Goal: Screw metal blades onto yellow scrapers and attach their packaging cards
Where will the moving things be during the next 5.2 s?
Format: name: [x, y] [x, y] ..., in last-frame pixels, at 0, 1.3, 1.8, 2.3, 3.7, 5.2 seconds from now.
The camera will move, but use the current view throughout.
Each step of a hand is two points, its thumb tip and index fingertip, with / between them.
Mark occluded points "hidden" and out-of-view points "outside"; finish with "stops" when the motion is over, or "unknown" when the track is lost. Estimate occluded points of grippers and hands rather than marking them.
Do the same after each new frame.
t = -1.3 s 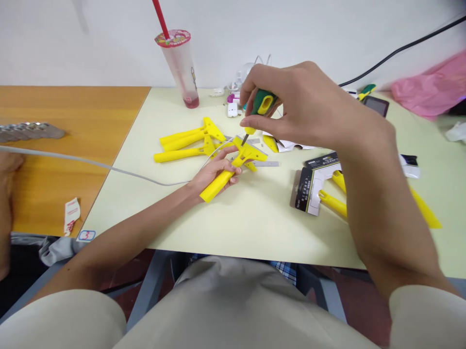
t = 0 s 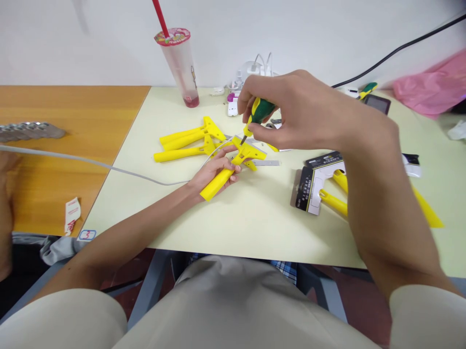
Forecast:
green and yellow screwdriver: [256, 115] [257, 115] [259, 115] [261, 116] [267, 119] [264, 101]
left hand: [227, 163]/[237, 141] [235, 167]/[237, 146] [235, 169]/[236, 148] [234, 166]/[237, 149] [241, 167]/[239, 149] [237, 156]/[229, 143]
right hand: [258, 137]/[241, 128] [257, 135]/[256, 121] [248, 137]/[249, 125] [251, 137]/[258, 128] [242, 142]/[263, 126] [259, 119]/[253, 109]

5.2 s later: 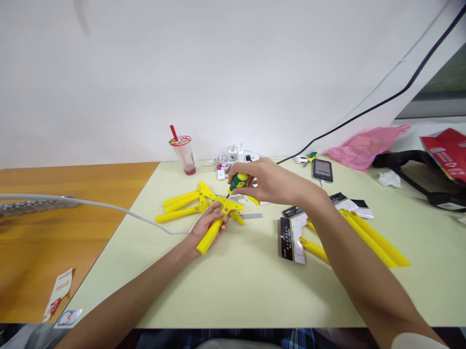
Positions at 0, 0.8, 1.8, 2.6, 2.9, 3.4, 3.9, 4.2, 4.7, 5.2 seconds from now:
green and yellow screwdriver: [236, 183] [248, 176] [254, 168] [243, 181] stops
right hand: [234, 194]/[230, 187] [244, 182]/[243, 176] [250, 174]/[249, 166] [238, 186]/[236, 177] stops

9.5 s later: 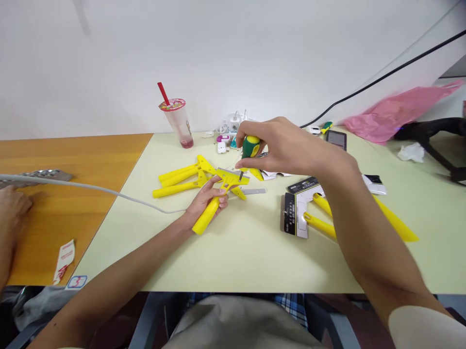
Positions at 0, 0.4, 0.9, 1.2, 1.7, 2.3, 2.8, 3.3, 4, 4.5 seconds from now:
right hand: [238, 165]/[240, 152] [241, 164]/[235, 153] [247, 169]/[237, 159] [237, 166]/[239, 156] [238, 164]/[239, 155] [242, 169]/[235, 159] [239, 167]/[237, 158] [239, 163]/[238, 156] [243, 172]/[237, 161] [243, 171]/[240, 159]

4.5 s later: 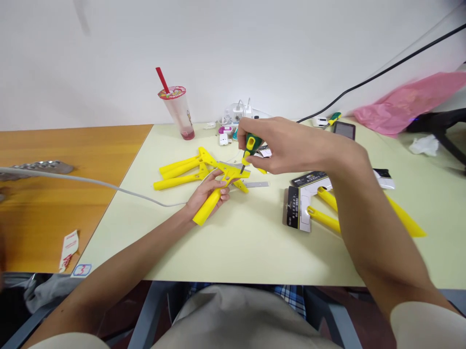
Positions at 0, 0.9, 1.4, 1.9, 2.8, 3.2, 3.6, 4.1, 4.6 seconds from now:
green and yellow screwdriver: [250, 148] [252, 143] [253, 146] [253, 145] [259, 152] stops
right hand: [246, 163]/[243, 150] [243, 156]/[243, 146] [247, 159]/[251, 154] [242, 157]/[247, 149] [251, 164]/[261, 157] [247, 161]/[266, 158] [255, 167]/[252, 152] [248, 165]/[265, 160] [246, 165]/[264, 160]

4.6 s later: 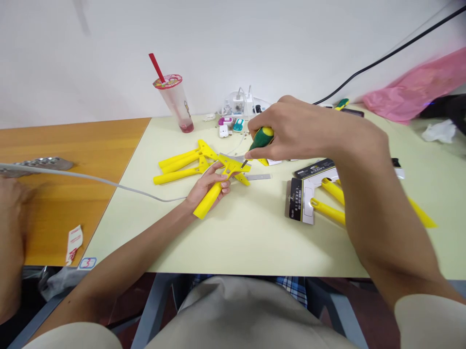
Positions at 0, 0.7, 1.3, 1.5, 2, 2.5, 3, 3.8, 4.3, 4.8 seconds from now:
yellow scraper: [221, 184] [221, 184] [220, 182] [219, 182] [229, 181] [243, 154] [247, 130] [210, 68] [170, 16] [214, 73]
green and yellow screwdriver: [258, 142] [260, 143] [257, 145] [259, 146] [299, 169] [305, 175] [292, 147] [309, 126] [312, 125] [298, 162]
black and white packaging card: hidden hidden hidden hidden hidden hidden hidden [272, 140] [277, 126] [254, 141]
left hand: [229, 178]/[225, 164] [230, 178]/[225, 164] [228, 175]/[222, 160] [227, 173]/[220, 159] [244, 174]/[229, 157] [245, 165]/[246, 143] [243, 143]/[246, 119] [208, 68]/[232, 63] [190, 25]/[175, 9] [222, 67]/[204, 31]
right hand: [247, 156]/[265, 150] [247, 158]/[266, 150] [250, 154]/[260, 151] [253, 153]/[264, 153] [301, 176]/[295, 159] [308, 178]/[310, 172] [293, 154]/[292, 148] [288, 120]/[304, 132] [287, 120]/[309, 130] [271, 147]/[290, 166]

